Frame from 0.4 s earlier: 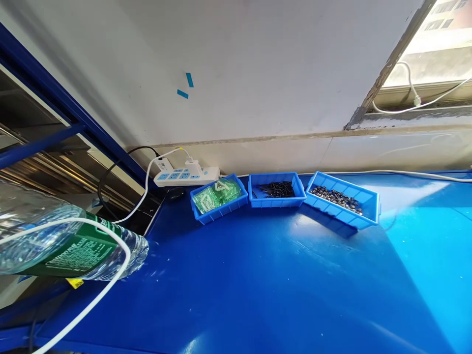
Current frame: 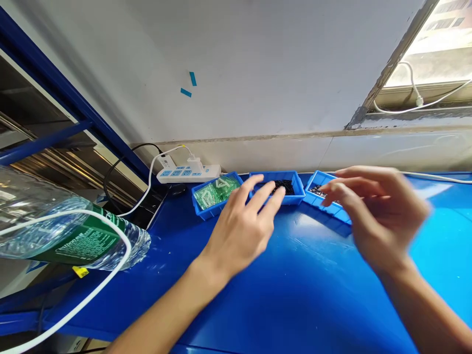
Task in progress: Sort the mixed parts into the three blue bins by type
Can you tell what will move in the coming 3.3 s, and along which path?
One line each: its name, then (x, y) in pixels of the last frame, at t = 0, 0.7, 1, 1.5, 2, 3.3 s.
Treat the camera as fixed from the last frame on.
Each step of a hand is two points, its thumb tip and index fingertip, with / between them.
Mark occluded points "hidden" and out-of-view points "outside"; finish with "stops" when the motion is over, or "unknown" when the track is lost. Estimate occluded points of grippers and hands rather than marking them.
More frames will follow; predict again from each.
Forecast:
blue plastic bin (black screw bin): (279, 188) (277, 200) (279, 200) (287, 201) (273, 172) (276, 178)
light blue ribbed plastic bin: (332, 197) (332, 197) (332, 197) (332, 197) (340, 195) (249, 184)
pile of black screws: (282, 187) (283, 206) (282, 214) (286, 228) stops
pile of small shiny metal parts: (324, 193) (324, 193) (324, 193) (324, 193) (336, 197) hidden
left hand: (267, 217)/(283, 200) (263, 217)/(263, 224) (273, 227)/(275, 225) (263, 221)/(285, 212) (264, 185)/(270, 191) (271, 210)/(251, 166)

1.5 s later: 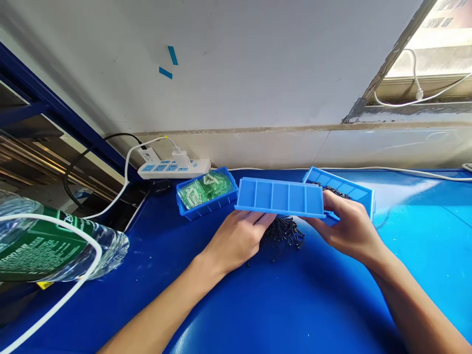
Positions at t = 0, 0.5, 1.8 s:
blue plastic bin (black screw bin): (280, 199) (266, 167) (269, 175)
light blue ribbed plastic bin: (341, 194) (334, 193) (237, 184)
left hand: (254, 221)/(278, 211) (256, 181)/(263, 187) (261, 212)/(241, 161)
right hand: (300, 211)/(315, 218) (317, 206)/(330, 173) (278, 223)/(263, 214)

